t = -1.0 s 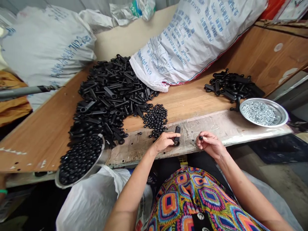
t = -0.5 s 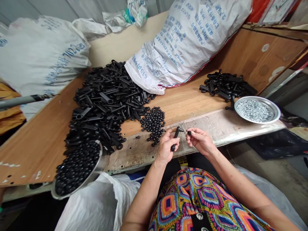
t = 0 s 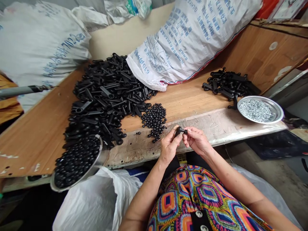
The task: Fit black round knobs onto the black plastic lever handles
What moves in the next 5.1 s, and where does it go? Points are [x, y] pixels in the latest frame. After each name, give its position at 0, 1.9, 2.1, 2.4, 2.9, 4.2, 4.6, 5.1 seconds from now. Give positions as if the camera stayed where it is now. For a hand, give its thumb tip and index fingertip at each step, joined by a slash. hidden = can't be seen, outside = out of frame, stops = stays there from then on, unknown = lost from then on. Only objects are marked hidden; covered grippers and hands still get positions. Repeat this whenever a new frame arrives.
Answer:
black plastic lever handle: hidden hidden hidden hidden hidden [160, 124] [166, 128] [171, 133]
black round knob: hidden hidden hidden hidden hidden [183, 132] [198, 132] [196, 131]
left hand: [181, 136]/[179, 126] [145, 134]/[141, 131] [132, 138]/[129, 135] [129, 137]/[126, 135] [118, 139]/[121, 133] [163, 119]/[163, 116] [174, 137]/[183, 140] [173, 132]/[167, 138]

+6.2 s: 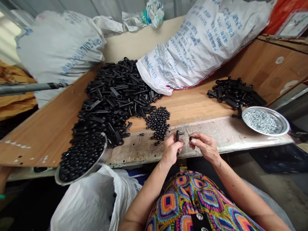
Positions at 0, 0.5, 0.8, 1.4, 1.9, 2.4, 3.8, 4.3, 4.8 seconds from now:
black plastic lever handle: [178, 141] [178, 145] [179, 147] [183, 146] [190, 139] hidden hidden hidden hidden
black round knob: [191, 139] [186, 143] [186, 145] [187, 145] hidden hidden hidden hidden hidden
left hand: [183, 143]/[182, 135] [183, 148]/[185, 140] [183, 149]/[184, 140] [182, 149]/[183, 137] [185, 143]/[187, 138] [186, 142]/[187, 143] [117, 136]/[116, 133] [127, 134]/[127, 132] [124, 134]/[124, 131]
right hand: [192, 142]/[190, 138] [188, 144]/[185, 142] [188, 146]/[185, 144] [189, 145]/[186, 146] [199, 120]/[191, 111] [182, 140]/[178, 136] unknown

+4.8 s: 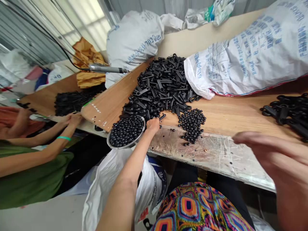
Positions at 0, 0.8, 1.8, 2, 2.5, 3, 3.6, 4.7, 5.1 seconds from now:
black plastic lever handle: [161, 118] [165, 118] [158, 108] [183, 122] [199, 145] [199, 147] [201, 149] [214, 166] [215, 165]
black round knob: hidden hidden hidden hidden hidden [215, 155] [226, 172] [226, 159] [227, 162]
left hand: [158, 124]/[158, 121] [164, 120]/[166, 117] [158, 104]/[163, 102] [186, 120]/[190, 119] [204, 142]/[209, 142] [204, 151]/[205, 147] [201, 142]/[205, 144] [214, 153]/[219, 166] [217, 156]/[219, 167]
right hand: [252, 158]/[241, 146] [195, 108]/[192, 107] [207, 118]/[204, 119] [207, 131]/[207, 132] [204, 132]/[204, 132] [219, 156]/[215, 151] [230, 174]/[222, 169] [229, 159]/[225, 157] [232, 162]/[226, 161]

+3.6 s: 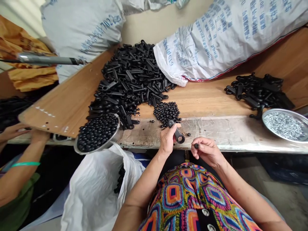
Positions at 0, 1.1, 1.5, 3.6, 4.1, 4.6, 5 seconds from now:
black plastic lever handle: [176, 132] [187, 144] [188, 143] hidden hidden hidden hidden
black round knob: [196, 146] [196, 135] [197, 137] hidden hidden hidden hidden
left hand: [174, 125]/[179, 127] [186, 132]/[192, 142] [189, 135]/[192, 144] [147, 121]/[145, 120] [140, 120]/[138, 116] [132, 124]/[137, 121] [136, 122]/[141, 120]
right hand: [199, 146]/[194, 144] [198, 135]/[195, 134] [200, 136]/[197, 137] unknown

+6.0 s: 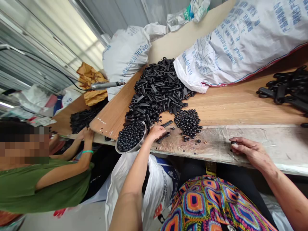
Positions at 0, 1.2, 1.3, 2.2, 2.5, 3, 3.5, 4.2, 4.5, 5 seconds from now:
black plastic lever handle: [163, 137] [165, 129] [165, 129] [214, 135] [207, 138] [205, 141] [209, 145] [226, 141] [226, 143] [226, 146]
black round knob: [233, 143] [243, 141] [237, 141] [226, 133] [219, 136] [216, 139] [218, 142] hidden hidden hidden
right hand: [233, 146]/[231, 141] [247, 141]/[241, 138] [242, 143]/[236, 139] [229, 134]/[224, 131] [221, 138]/[218, 137] [217, 140]/[214, 140] [220, 143]/[217, 141] [258, 119]/[242, 111] [225, 128]/[217, 117] [230, 150]/[223, 147]

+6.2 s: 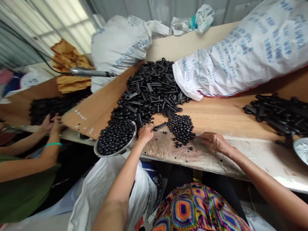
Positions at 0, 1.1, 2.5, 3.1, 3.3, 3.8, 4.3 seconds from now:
black plastic lever handle: [159, 126] [194, 138] [208, 146] [213, 145] [220, 154] [250, 130] [288, 99]
black round knob: hidden [214, 146] [216, 149] [220, 146] hidden hidden hidden
left hand: [153, 131]/[154, 129] [197, 145]/[199, 140] [203, 149]/[208, 138] [208, 149]/[211, 140] [213, 154]/[216, 147] [214, 155]/[213, 156] [192, 139]/[190, 133]
right hand: [204, 141]/[199, 139] [215, 151]/[211, 143] [220, 149]/[216, 149] [224, 145]/[220, 145] [254, 135]/[245, 125] [218, 154]/[213, 148] [282, 107]/[287, 100]

